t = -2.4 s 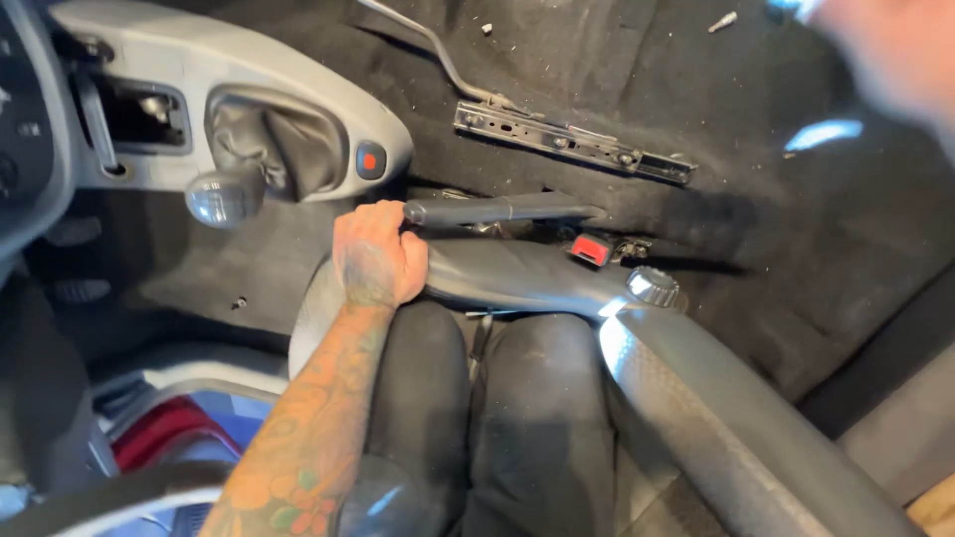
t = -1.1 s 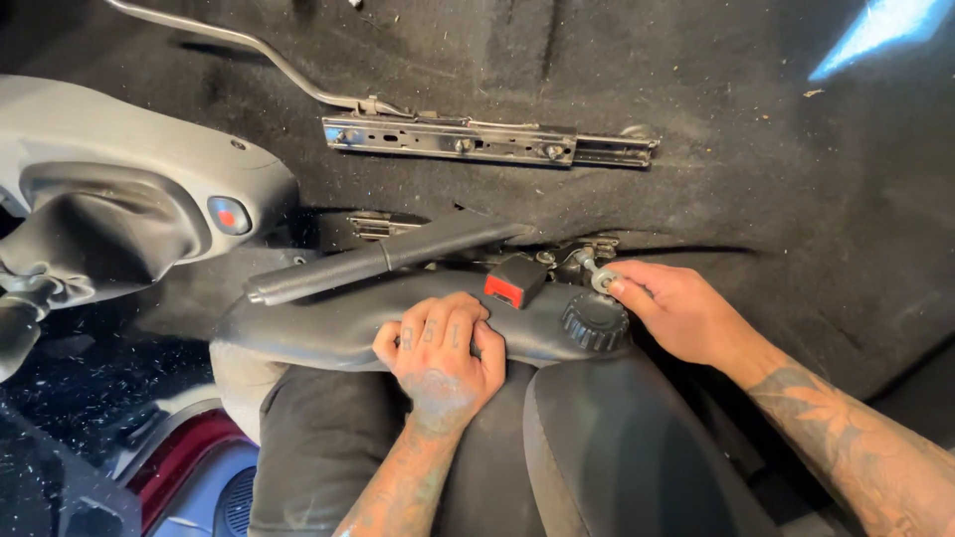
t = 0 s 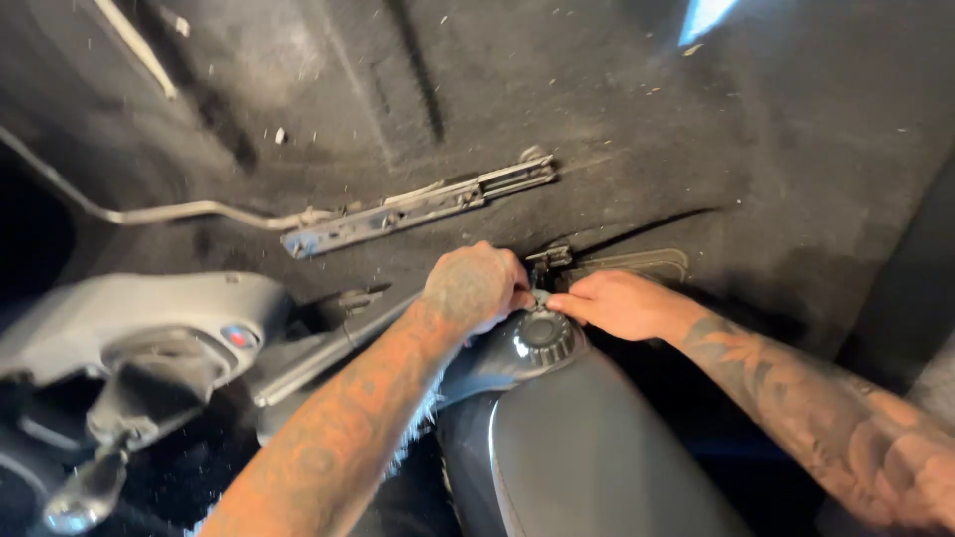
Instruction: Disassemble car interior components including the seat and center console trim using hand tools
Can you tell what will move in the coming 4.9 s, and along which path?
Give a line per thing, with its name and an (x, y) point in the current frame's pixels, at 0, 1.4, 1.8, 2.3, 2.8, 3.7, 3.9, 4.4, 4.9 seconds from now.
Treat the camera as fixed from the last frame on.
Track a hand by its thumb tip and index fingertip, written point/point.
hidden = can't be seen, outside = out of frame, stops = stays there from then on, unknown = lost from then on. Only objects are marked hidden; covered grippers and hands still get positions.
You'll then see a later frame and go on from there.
red-handled ratchet wrench with socket extension: (549, 300) (559, 292) (563, 284) (556, 283) (541, 271) (576, 294) (567, 286) (569, 303) (535, 268)
left hand: (527, 308)/(523, 305) (517, 297)/(508, 306) (507, 297)/(511, 298) (515, 287)/(516, 295) (526, 305)/(512, 307) (528, 303)/(524, 312) (525, 303)/(520, 312) (522, 304)/(519, 306) (516, 300)/(514, 305)
right hand: (556, 308)/(588, 332) (622, 241)/(624, 267) (622, 234)/(628, 260) (606, 219)/(614, 246) (532, 214)/(534, 246) (623, 252)/(622, 259) (600, 224)/(601, 238) (623, 275)/(629, 284) (527, 202)/(528, 215)

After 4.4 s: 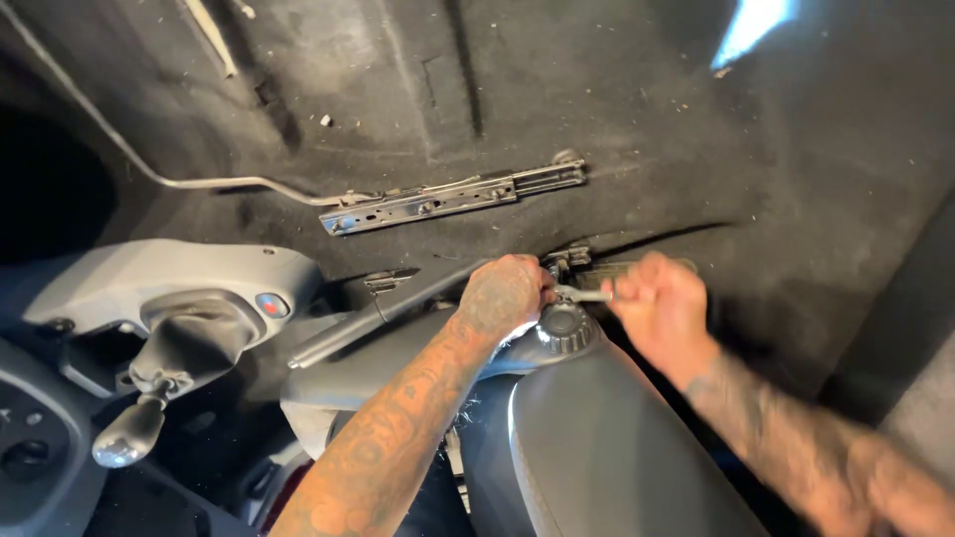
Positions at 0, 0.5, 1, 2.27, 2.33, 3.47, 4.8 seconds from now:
red-handled ratchet wrench with socket extension: (591, 295) (561, 261) (556, 270) (588, 286) (591, 284) (548, 254) (529, 261)
left hand: (546, 293)/(543, 296) (541, 289)/(538, 295) (531, 293)/(528, 293) (536, 297)/(535, 298) (538, 301)/(535, 301) (530, 277)/(523, 272) (516, 288)/(507, 274)
right hand: (646, 272)/(651, 281) (558, 197)/(557, 209) (546, 206)/(552, 222) (652, 239)/(655, 263) (642, 222)/(646, 230) (528, 196)/(529, 197) unknown

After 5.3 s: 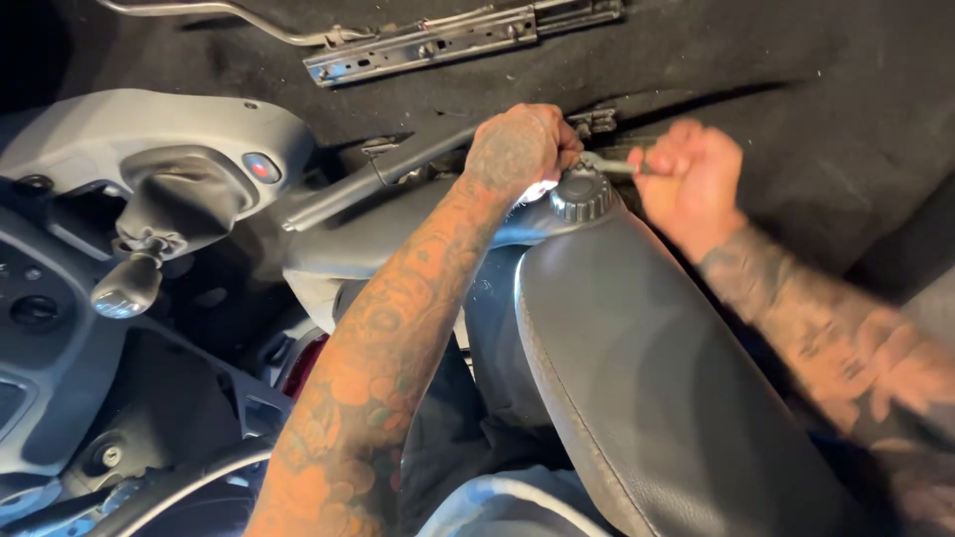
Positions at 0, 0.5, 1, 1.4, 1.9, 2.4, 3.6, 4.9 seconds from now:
red-handled ratchet wrench with socket extension: (615, 166) (564, 136) (624, 166) (582, 134) (639, 133) (591, 140) (602, 128) (645, 133)
left hand: (565, 163)/(569, 163) (557, 171)/(538, 154) (574, 154)/(572, 151) (555, 164)/(553, 170) (575, 146)/(585, 153) (565, 160)/(552, 152) (578, 158)/(574, 158) (569, 158)/(578, 161)
right hand: (690, 134)/(694, 151) (529, 75)/(536, 67) (690, 146)/(695, 148) (562, 58)/(573, 82) (733, 75)/(713, 108) (561, 56)/(574, 60) (597, 27)/(594, 52) (655, 116)/(665, 131)

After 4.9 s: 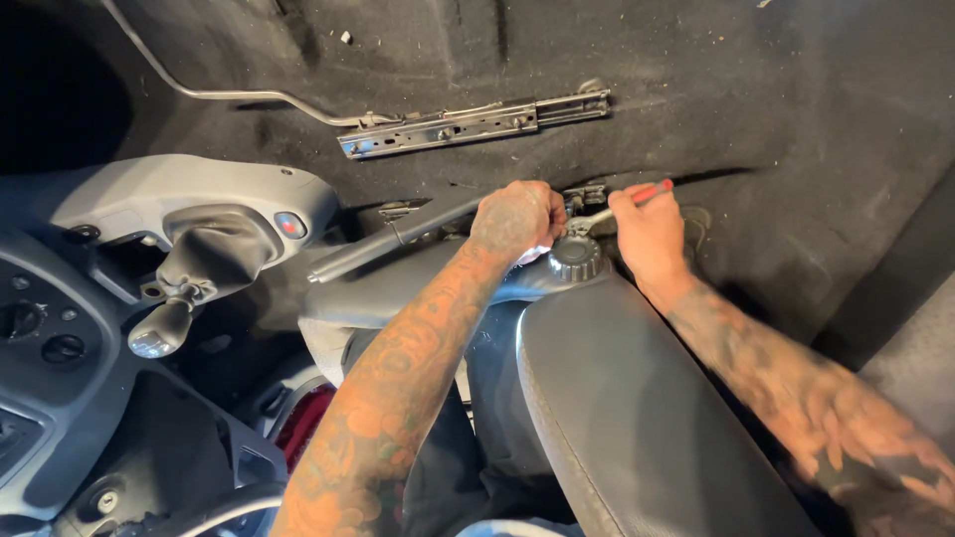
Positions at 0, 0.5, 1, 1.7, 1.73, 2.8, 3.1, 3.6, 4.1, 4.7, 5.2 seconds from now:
red-handled ratchet wrench with socket extension: (609, 213) (560, 207) (553, 198) (616, 231) (616, 231) (550, 207) (549, 202) (545, 224) (576, 209) (624, 231) (572, 215)
left hand: (550, 232)/(557, 234) (513, 230)/(517, 224) (315, 287)/(316, 299) (318, 278)/(301, 298) (318, 279)/(300, 299) (318, 269)/(296, 297) (316, 268)/(293, 299) (317, 269)/(293, 301) (321, 268)/(294, 299) stops
right hand: (616, 200)/(624, 211) (558, 169)/(569, 170) (542, 186)/(551, 166) (631, 219)/(644, 226) (627, 218)/(642, 221) (543, 191)/(555, 174) (543, 192)/(552, 166) (523, 205)/(529, 192) (567, 190)/(569, 189) (633, 211)/(638, 220) (546, 202)/(559, 189)

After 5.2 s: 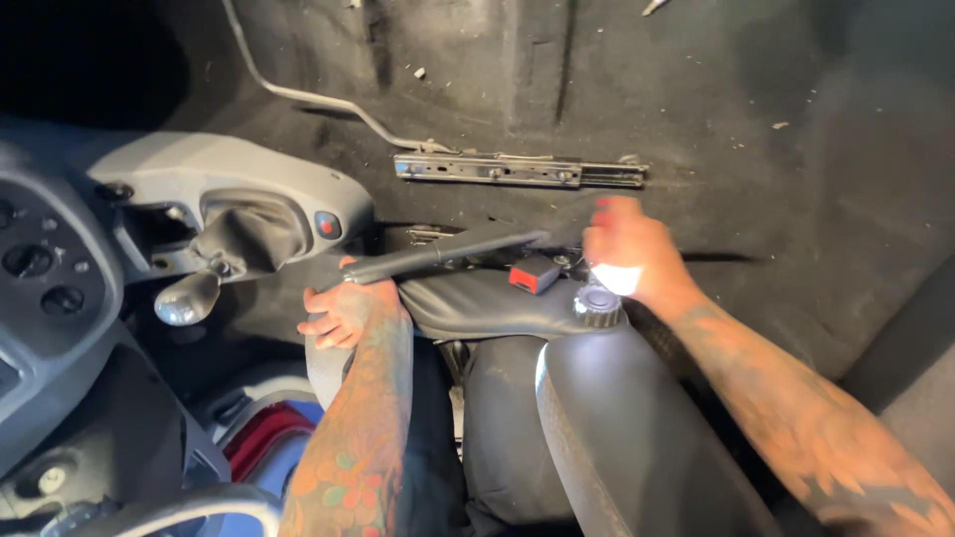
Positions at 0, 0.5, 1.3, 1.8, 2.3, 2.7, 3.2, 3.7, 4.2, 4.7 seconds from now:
red-handled ratchet wrench with socket extension: (600, 243) (620, 270) (621, 253) (629, 274) (558, 233) (605, 243) (628, 264) (616, 241) (550, 225) (610, 239)
right hand: (579, 227)/(590, 219) (636, 264)/(642, 264) (626, 236)/(635, 243) (644, 253)/(643, 273) (567, 218)/(580, 202) (564, 221)/(572, 190) (639, 248)/(632, 273) (588, 242)/(601, 241) (545, 231)/(556, 220) (590, 237)/(594, 235)

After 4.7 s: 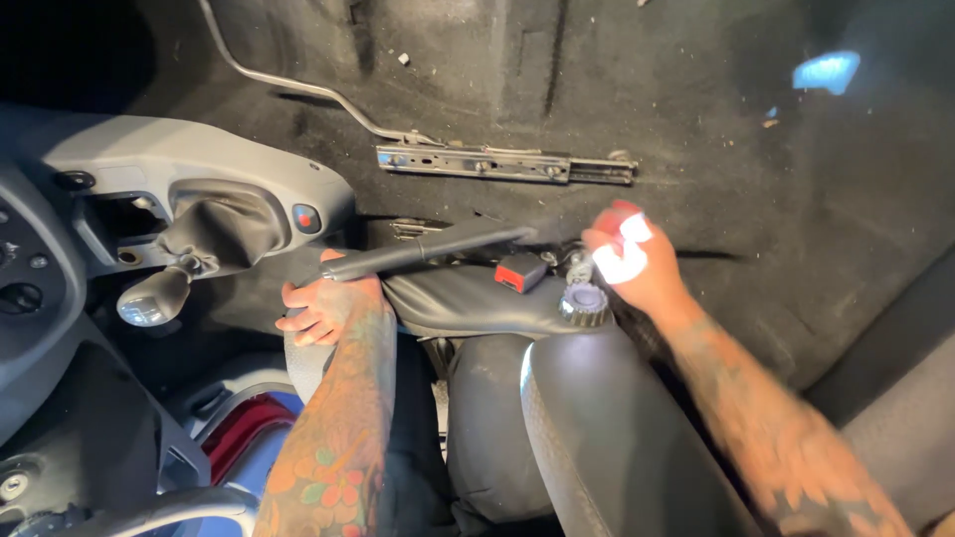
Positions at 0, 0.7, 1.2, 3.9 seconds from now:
red-handled ratchet wrench with socket extension: (598, 248) (550, 227) (608, 245) (687, 106)
right hand: (579, 246)/(583, 243) (596, 179)/(597, 199) (593, 225)/(603, 245) (572, 260)/(593, 251)

